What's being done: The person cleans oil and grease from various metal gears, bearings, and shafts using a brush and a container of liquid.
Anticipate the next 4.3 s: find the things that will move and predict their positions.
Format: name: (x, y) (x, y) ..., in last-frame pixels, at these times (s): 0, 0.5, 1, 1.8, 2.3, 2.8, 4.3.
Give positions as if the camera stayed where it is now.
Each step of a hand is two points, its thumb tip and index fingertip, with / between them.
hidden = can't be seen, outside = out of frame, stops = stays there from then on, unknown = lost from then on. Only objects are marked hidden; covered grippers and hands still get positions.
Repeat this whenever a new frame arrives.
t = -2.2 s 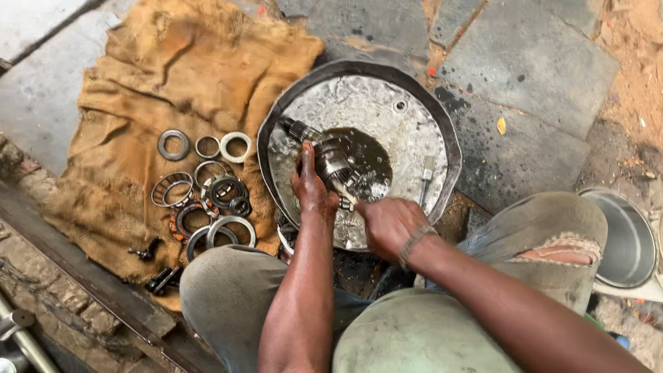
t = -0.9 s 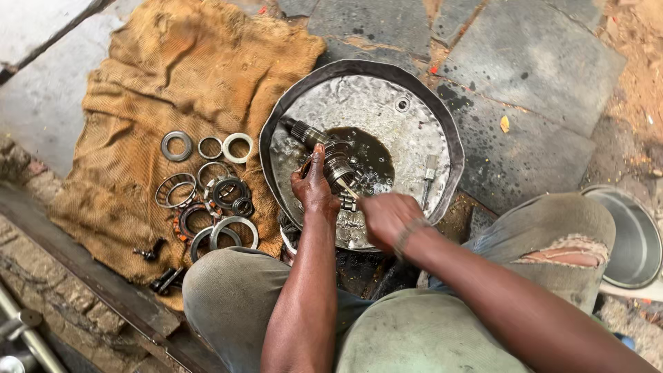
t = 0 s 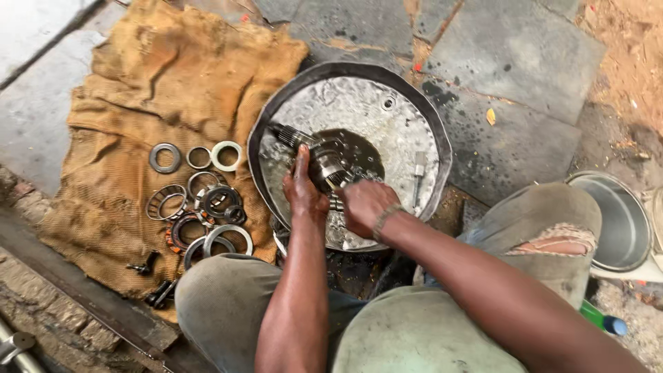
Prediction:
white toothbrush: (334, 186) (341, 198) (338, 191) (343, 197) (383, 192) (368, 206) (341, 185)
left hand: (304, 149)/(304, 155) (304, 152)/(296, 166) (312, 151)/(298, 163) (318, 150)/(293, 162) (303, 153)/(283, 174) (297, 156)/(289, 168) (317, 147)/(291, 166)
right hand: (358, 201)/(345, 200) (362, 201)/(364, 210) (364, 215)/(354, 207) (371, 214)/(353, 202) (399, 203)/(389, 198) (376, 216)/(368, 210) (365, 203)/(348, 193)

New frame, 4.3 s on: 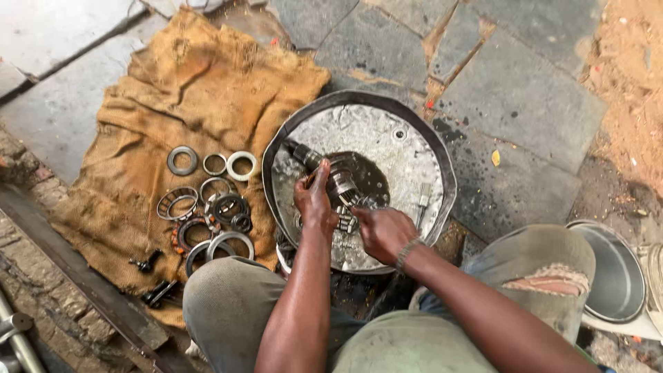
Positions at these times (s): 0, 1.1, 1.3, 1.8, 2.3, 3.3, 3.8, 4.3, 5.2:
flanged metal hub with splined bore: (341, 182) (341, 186) (339, 186) (330, 184) (318, 188) (334, 189) stops
white toothbrush: (349, 206) (351, 212) (350, 212) (357, 217) (380, 207) (350, 213) (350, 215) (351, 205) (354, 219)
left hand: (330, 167)/(302, 183) (325, 167)/(311, 177) (325, 170)/(313, 176) (315, 168)/(305, 177) (300, 174)/(294, 185) (326, 169)/(303, 187) (334, 171)/(305, 186) stops
right hand: (371, 226)/(355, 214) (373, 233)/(358, 222) (368, 229)/(354, 217) (385, 245)/(370, 228) (395, 222)/(389, 212) (372, 231)/(359, 221) (373, 237)/(359, 222) (365, 221)/(353, 208) (374, 248)/(362, 231)

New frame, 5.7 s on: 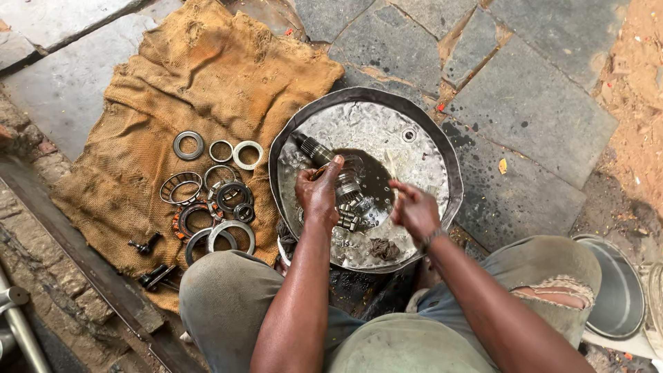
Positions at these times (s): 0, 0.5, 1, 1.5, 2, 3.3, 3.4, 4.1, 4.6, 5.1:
flanged metal hub with splined bore: (342, 180) (354, 177) (327, 189) (319, 193) (331, 183) (334, 179) (333, 180) (335, 182) (329, 181) (315, 186)
white toothbrush: (393, 174) (387, 184) (382, 192) (364, 206) (345, 203) (350, 207) (345, 199) (344, 199) (347, 215) (373, 221)
left hand: (338, 161)/(319, 168) (349, 167)/(321, 164) (326, 180)/(322, 177) (320, 189)/(309, 184) (337, 181)/(311, 182) (341, 183)/(310, 183) (340, 182)/(312, 183) (344, 186)/(309, 187) (340, 186)/(305, 181) (325, 186)/(294, 189)
right hand: (397, 183)/(388, 182) (382, 172)/(379, 173) (386, 206)/(382, 197) (379, 219)/(369, 215) (363, 220)/(352, 209) (378, 229)/(359, 215) (370, 211)/(350, 202) (370, 212)/(355, 211) (376, 240)/(356, 225) (389, 235)/(376, 229)

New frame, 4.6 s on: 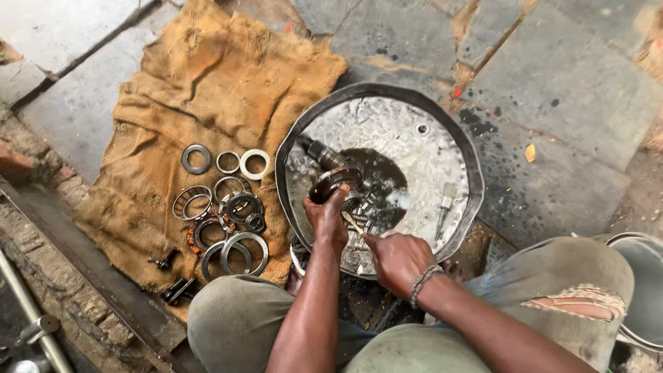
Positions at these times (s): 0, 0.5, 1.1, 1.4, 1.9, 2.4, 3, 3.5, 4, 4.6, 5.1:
flanged metal hub with splined bore: (337, 189) (323, 194) (324, 198) (333, 194) (333, 193) (335, 191) (335, 191) (333, 192) (334, 192) (319, 201) (324, 200)
white toothbrush: (355, 226) (388, 221) (371, 220) (353, 216) (355, 222) (351, 213) (355, 216) (357, 216) (359, 218) (400, 207) (374, 221)
left hand: (347, 193)/(313, 190) (333, 194)/(303, 198) (335, 198)/(303, 203) (340, 195)/(312, 199) (344, 194)/(311, 196) (346, 192)/(315, 193) (344, 193)/(311, 200) (344, 193)/(314, 200) (344, 196)/(308, 201) (331, 200)/(305, 207) (335, 200)/(309, 204)
right hand: (387, 250)/(366, 235) (407, 235)/(393, 229) (405, 236)/(388, 229) (379, 234)/(358, 218) (389, 245)/(366, 229) (379, 234)/(356, 218) (385, 235)/(366, 221) (376, 229)/(386, 247) (384, 235)/(371, 225) (411, 221)/(403, 210) (402, 236)/(387, 230)

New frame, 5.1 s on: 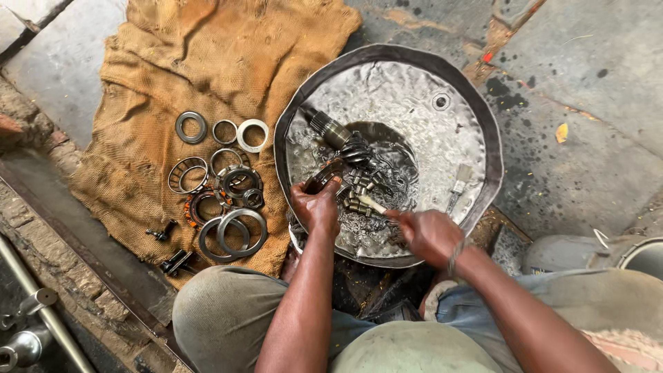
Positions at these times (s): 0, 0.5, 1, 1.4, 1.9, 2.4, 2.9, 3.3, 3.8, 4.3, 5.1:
flanged metal hub with splined bore: (325, 181) (335, 174) (345, 178) (346, 178) (348, 178) (349, 177) (351, 179) (354, 179) (339, 179) (327, 187) (342, 185)
white toothbrush: (378, 207) (365, 213) (362, 206) (361, 206) (372, 219) (372, 208) (373, 211) (373, 213) (387, 224) (400, 186) (357, 201)
left hand: (337, 182)/(308, 184) (345, 184)/(317, 187) (355, 182)/(328, 182) (356, 183)/(330, 181) (358, 184)/(328, 183) (363, 184)/(334, 182) (361, 186)/(333, 184) (361, 186)/(333, 186) (350, 181)/(324, 181) (320, 189)/(313, 191) (330, 183)/(322, 180)
right hand: (407, 226)/(392, 217) (391, 236)/(373, 221) (382, 229)/(366, 213) (384, 228)/(372, 212) (399, 248)/(382, 229) (399, 233)/(379, 212) (397, 235)/(382, 219) (404, 239)/(384, 220) (415, 254)/(398, 232) (412, 203)/(405, 194) (384, 220)/(365, 209)

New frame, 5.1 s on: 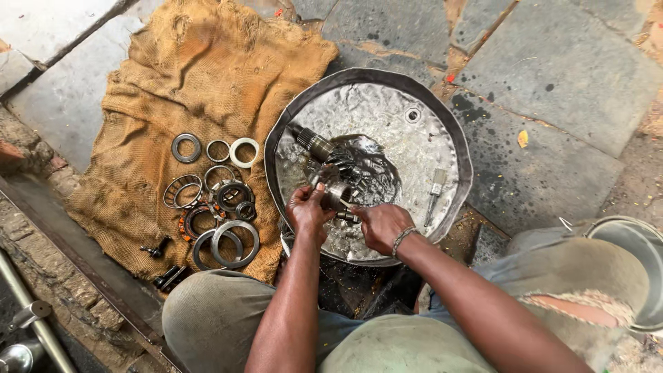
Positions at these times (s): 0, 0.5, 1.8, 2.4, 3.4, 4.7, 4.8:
flanged metal hub with splined bore: (333, 191) (343, 186) (370, 197) (350, 186) (328, 188) (334, 174) (340, 175)
white toothbrush: (347, 204) (355, 201) (400, 149) (377, 134) (376, 212) (341, 199) (342, 201)
left hand: (321, 189)/(313, 187) (332, 188)/(327, 183) (360, 195)/(353, 181) (328, 176)/(351, 168) (330, 184)/(314, 181) (335, 174)/(316, 170) (342, 178)/(326, 171)
right hand: (373, 220)/(355, 212) (378, 214)/(362, 206) (393, 167)/(390, 169) (373, 154)/(371, 159) (392, 233)/(382, 220) (365, 224)/(348, 205) (352, 223)/(344, 204)

